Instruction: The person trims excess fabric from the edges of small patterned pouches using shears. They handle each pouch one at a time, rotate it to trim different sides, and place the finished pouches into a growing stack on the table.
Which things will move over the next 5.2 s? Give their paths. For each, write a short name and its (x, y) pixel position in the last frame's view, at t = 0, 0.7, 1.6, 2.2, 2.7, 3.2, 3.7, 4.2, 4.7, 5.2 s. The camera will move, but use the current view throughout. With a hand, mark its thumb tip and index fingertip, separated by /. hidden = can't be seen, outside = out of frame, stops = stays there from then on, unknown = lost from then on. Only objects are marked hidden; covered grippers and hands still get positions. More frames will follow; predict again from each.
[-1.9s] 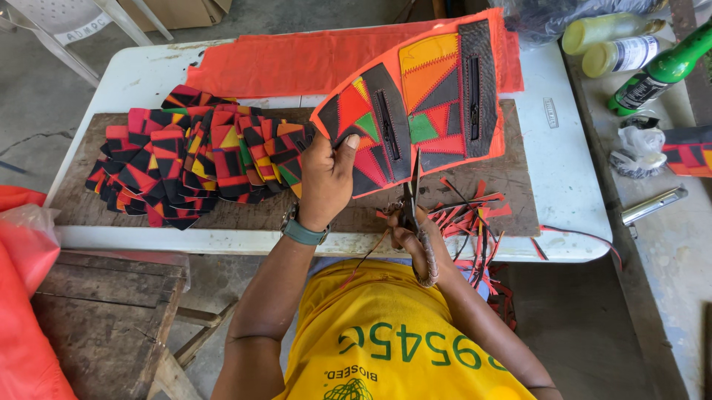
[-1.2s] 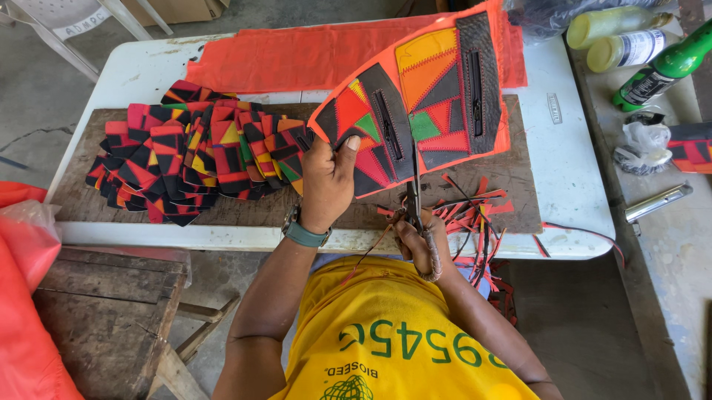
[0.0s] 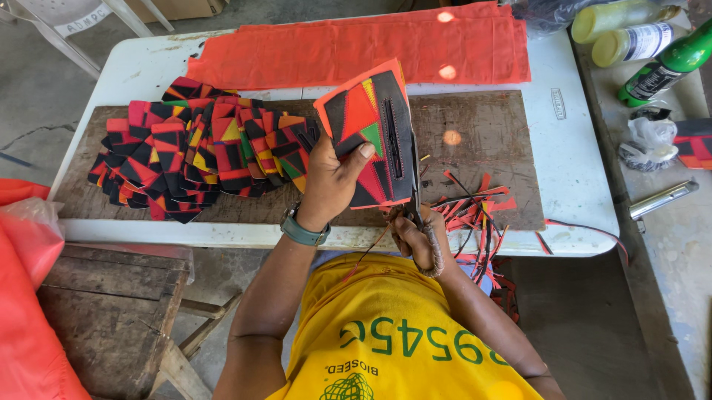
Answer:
metal shears with wrapped handles: (417, 207) (422, 209) (425, 204) (427, 202) (423, 197) (408, 196) (470, 167) (432, 184) (402, 198) (404, 196)
patchwork zip pouch with red and green triangles: (369, 138) (378, 156) (385, 164) (385, 174) (384, 189) (366, 190) (398, 161) (327, 140) (336, 141) (343, 141)
orange-backed patchwork zip pouch with yellow patch: hidden hidden hidden (439, 198) (423, 178) (408, 157) stops
left hand: (371, 146)/(362, 126) (376, 164)/(375, 148) (376, 157)/(375, 143) (382, 160)/(383, 148) (383, 173)/(385, 161) (365, 171)/(366, 153) (389, 217)/(380, 164) (367, 147)/(365, 128) (381, 149)/(378, 141) (386, 150)/(384, 141)
right hand: (397, 218)/(389, 220) (399, 217)/(397, 221) (394, 217)/(390, 214) (406, 215)/(403, 200) (402, 212)/(395, 196) (390, 205)/(389, 216) (436, 168)/(427, 154) (414, 207)/(400, 207) (391, 212)/(386, 205) (389, 207)/(388, 216)

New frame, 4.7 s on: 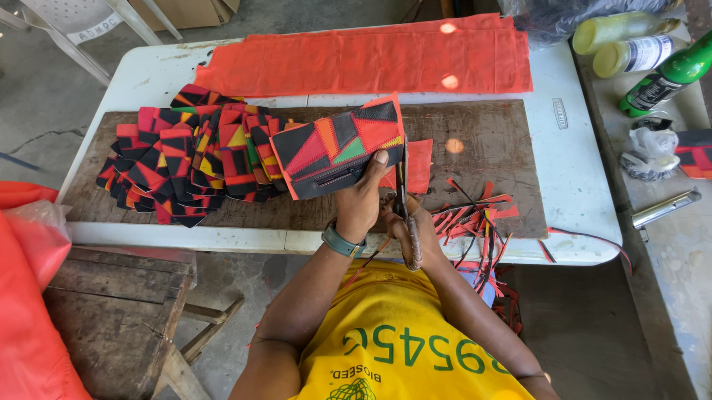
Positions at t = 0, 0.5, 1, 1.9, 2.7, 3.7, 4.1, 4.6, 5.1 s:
metal shears with wrapped handles: (403, 204) (405, 202) (416, 199) (425, 194) (427, 197) (408, 212) stops
patchwork zip pouch with red and green triangles: (338, 148) (345, 148) (360, 166) (361, 174) (355, 158) (351, 135) stops
left hand: (382, 156)/(380, 148) (388, 157)/(385, 148) (390, 176)/(396, 175) (392, 182)/(396, 175) (379, 177)/(379, 171) (365, 167)/(363, 148) stops
right hand: (392, 218)/(388, 211) (390, 213)/(389, 222) (400, 214)/(396, 206) (402, 208)/(397, 204) (408, 211)/(398, 215) (392, 230)/(388, 218) (390, 228)/(387, 215) (392, 228)/(388, 216) (398, 230)/(399, 232)

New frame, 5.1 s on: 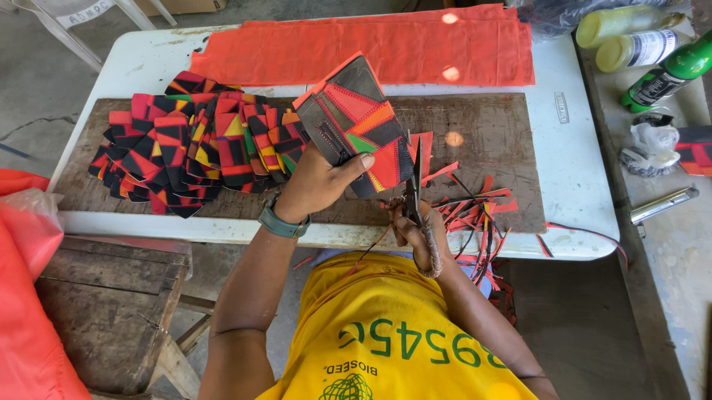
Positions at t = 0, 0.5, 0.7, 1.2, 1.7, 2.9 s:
patchwork zip pouch with red and green triangles: (355, 126) (363, 115) (366, 119) (375, 134) (372, 137) (382, 155)
left hand: (370, 159)/(368, 140) (372, 150)/(373, 126) (373, 155)/(373, 126) (377, 166)/(379, 145) (379, 165)/(380, 142) (384, 160)/(386, 149)

